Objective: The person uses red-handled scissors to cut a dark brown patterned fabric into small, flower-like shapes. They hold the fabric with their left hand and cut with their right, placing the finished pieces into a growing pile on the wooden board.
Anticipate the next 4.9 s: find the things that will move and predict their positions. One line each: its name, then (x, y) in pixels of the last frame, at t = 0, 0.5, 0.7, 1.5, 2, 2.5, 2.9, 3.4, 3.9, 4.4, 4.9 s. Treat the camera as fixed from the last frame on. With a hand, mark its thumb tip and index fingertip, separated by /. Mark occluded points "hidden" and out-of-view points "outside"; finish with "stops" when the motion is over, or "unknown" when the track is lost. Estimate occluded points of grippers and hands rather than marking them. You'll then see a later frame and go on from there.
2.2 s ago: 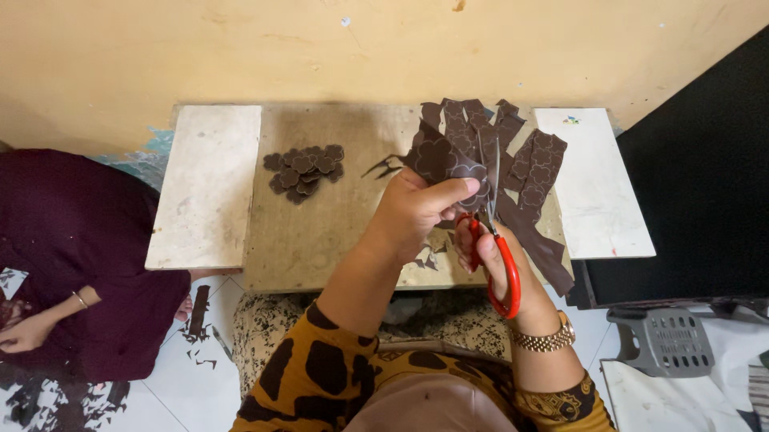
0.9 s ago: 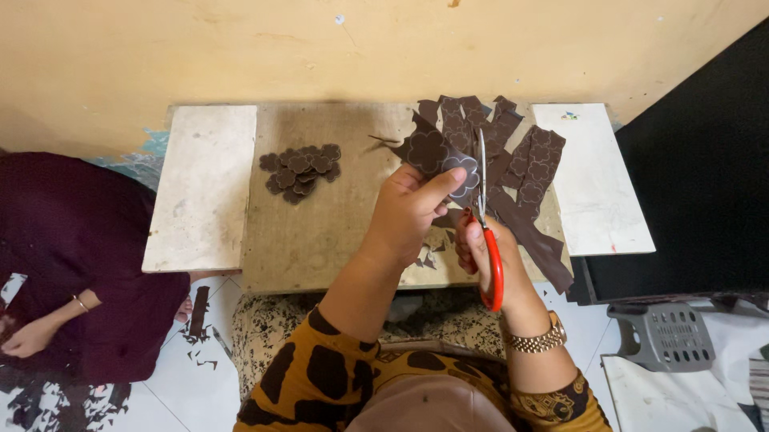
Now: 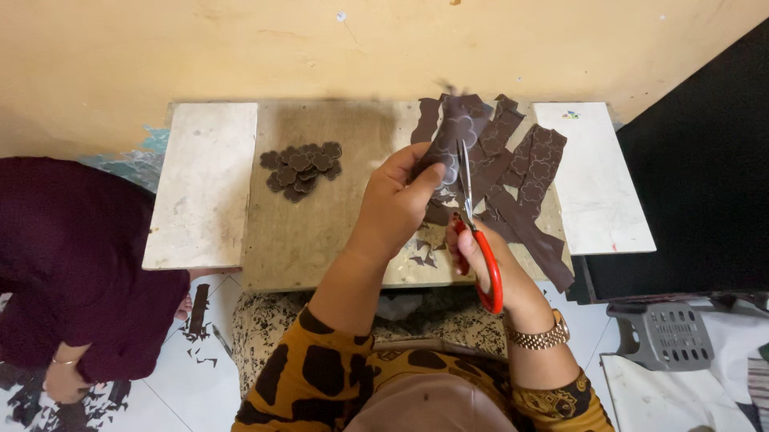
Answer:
brown fabric strip with flower outlines: (457, 138) (465, 140) (465, 141) (466, 141) (468, 146) (469, 149) (473, 151) (472, 150) (463, 150) stops
left hand: (442, 169)/(447, 151) (453, 170)/(450, 137) (454, 172)/(450, 139) (454, 170)/(450, 137) (444, 171)/(430, 139) (443, 175)/(431, 153) (446, 180)/(437, 164) (449, 180)/(446, 172) (455, 182)/(456, 180) (464, 183)/(456, 184) (462, 181)/(454, 184)
right hand: (464, 232)/(451, 247) (470, 234)/(450, 246) (472, 231)/(451, 249) (466, 232)/(457, 254) (467, 236)/(466, 257) (462, 239)/(463, 258) (467, 240)/(462, 258) (470, 236)/(454, 245) (477, 236)/(458, 256) (476, 230)/(458, 243) (470, 230)/(463, 246)

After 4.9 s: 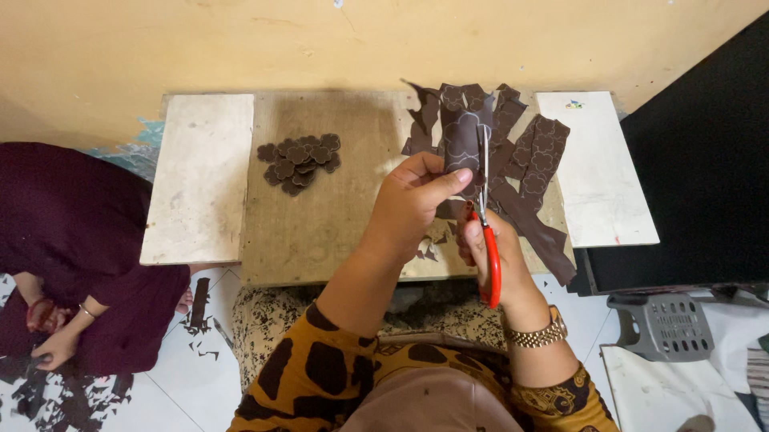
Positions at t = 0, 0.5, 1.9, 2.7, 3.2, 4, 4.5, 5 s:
brown fabric strip with flower outlines: (463, 142) (466, 142) (481, 138) (489, 154) (497, 158) (502, 203) stops
left hand: (463, 174)/(455, 176) (454, 173)/(445, 173) (448, 151)/(454, 157) (455, 163)/(454, 171) (459, 165)/(462, 171) (458, 165)/(457, 170) (462, 169)/(462, 176) (449, 175)/(452, 178)

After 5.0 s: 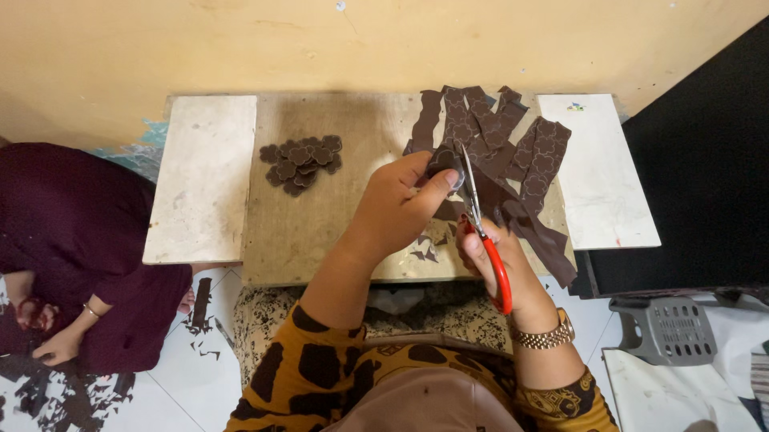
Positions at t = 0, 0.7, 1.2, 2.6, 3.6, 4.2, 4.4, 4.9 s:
right hand: (467, 236)/(469, 253) (470, 243)/(456, 243) (469, 239)/(464, 252) stops

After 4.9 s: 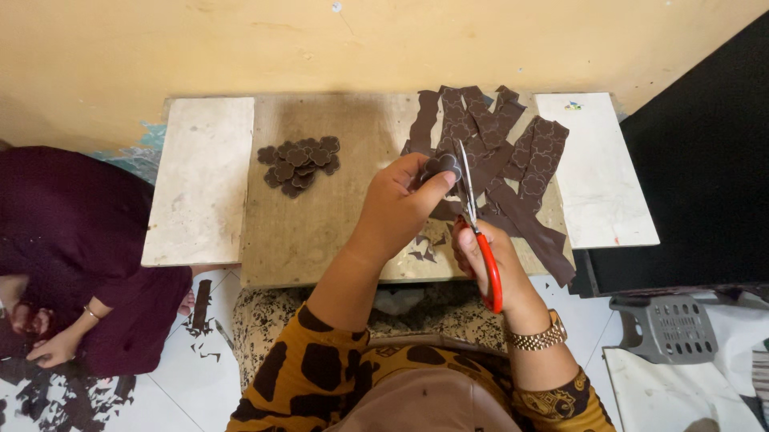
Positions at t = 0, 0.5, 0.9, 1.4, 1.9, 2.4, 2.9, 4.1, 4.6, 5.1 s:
small brown fabric flower cutout: (442, 170) (445, 166) (446, 170) (438, 172) (442, 172) (441, 177) (440, 177) (449, 186) (452, 185) (457, 183)
left hand: (450, 175)/(449, 176) (448, 175)/(449, 172) (449, 179)/(451, 181) (444, 178)/(448, 181) (429, 167)/(445, 174) (444, 182)/(449, 187) (444, 180)/(446, 185) (452, 186)/(453, 182) (454, 187)/(454, 185) (459, 182)/(459, 181)
right hand: (465, 232)/(460, 251) (464, 236)/(453, 248) (468, 236)/(455, 249) (460, 238)/(460, 256) (463, 234)/(460, 255) (462, 240)/(459, 256) (463, 238)/(462, 258) (470, 239)/(458, 258) (479, 242)/(459, 261) (472, 233)/(464, 250)

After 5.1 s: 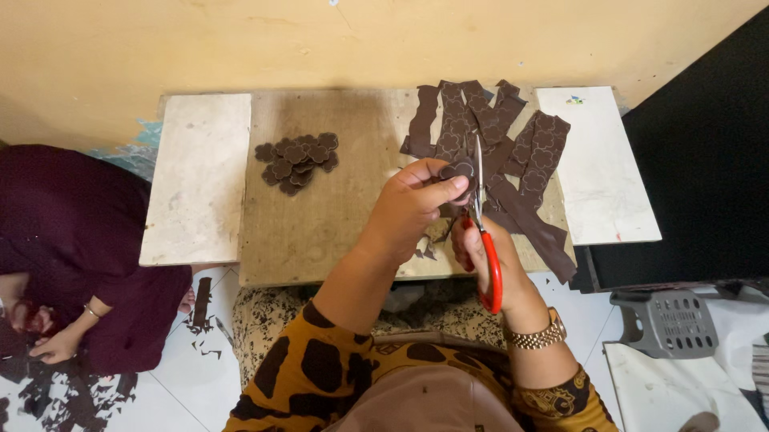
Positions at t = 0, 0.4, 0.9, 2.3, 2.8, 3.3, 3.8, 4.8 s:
small brown fabric flower cutout: (457, 180) (456, 178) (445, 179) (442, 173) (438, 160) (441, 164) stops
left hand: (459, 179)/(459, 178) (459, 178)/(457, 177) (446, 179)/(445, 175) (444, 174)/(443, 174) (439, 166)/(441, 162) (447, 171)/(443, 153) (439, 171)/(424, 144) (441, 171)/(431, 153)

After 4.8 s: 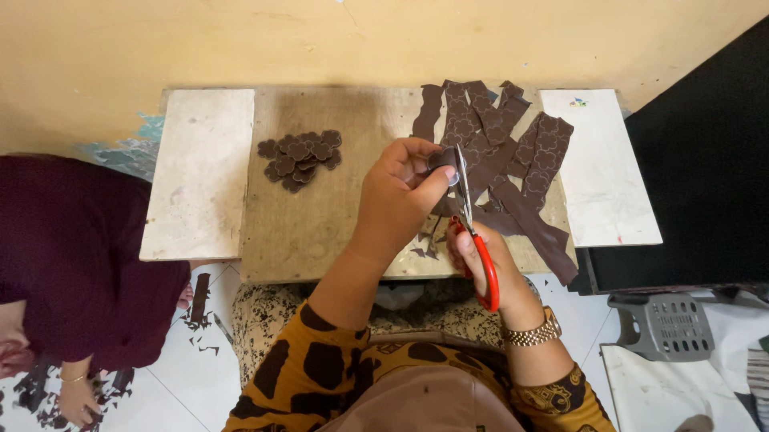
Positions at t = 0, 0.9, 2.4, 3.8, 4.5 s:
red-handled scissors: (470, 227) (482, 224) (467, 227) (505, 219) (502, 165)
brown fabric strip with flower outlines: hidden hidden hidden (446, 172) (443, 149)
small brown fabric flower cutout: (443, 167) (462, 185) (437, 180) hidden hidden
left hand: (447, 171)/(437, 153) (465, 189)/(459, 190) (440, 184)/(441, 183) (419, 207)/(410, 191) (418, 139)/(425, 154)
right hand: (462, 236)/(458, 256) (479, 235)/(463, 253) (458, 239)/(453, 251) (496, 214)/(485, 235) (482, 161)/(464, 177)

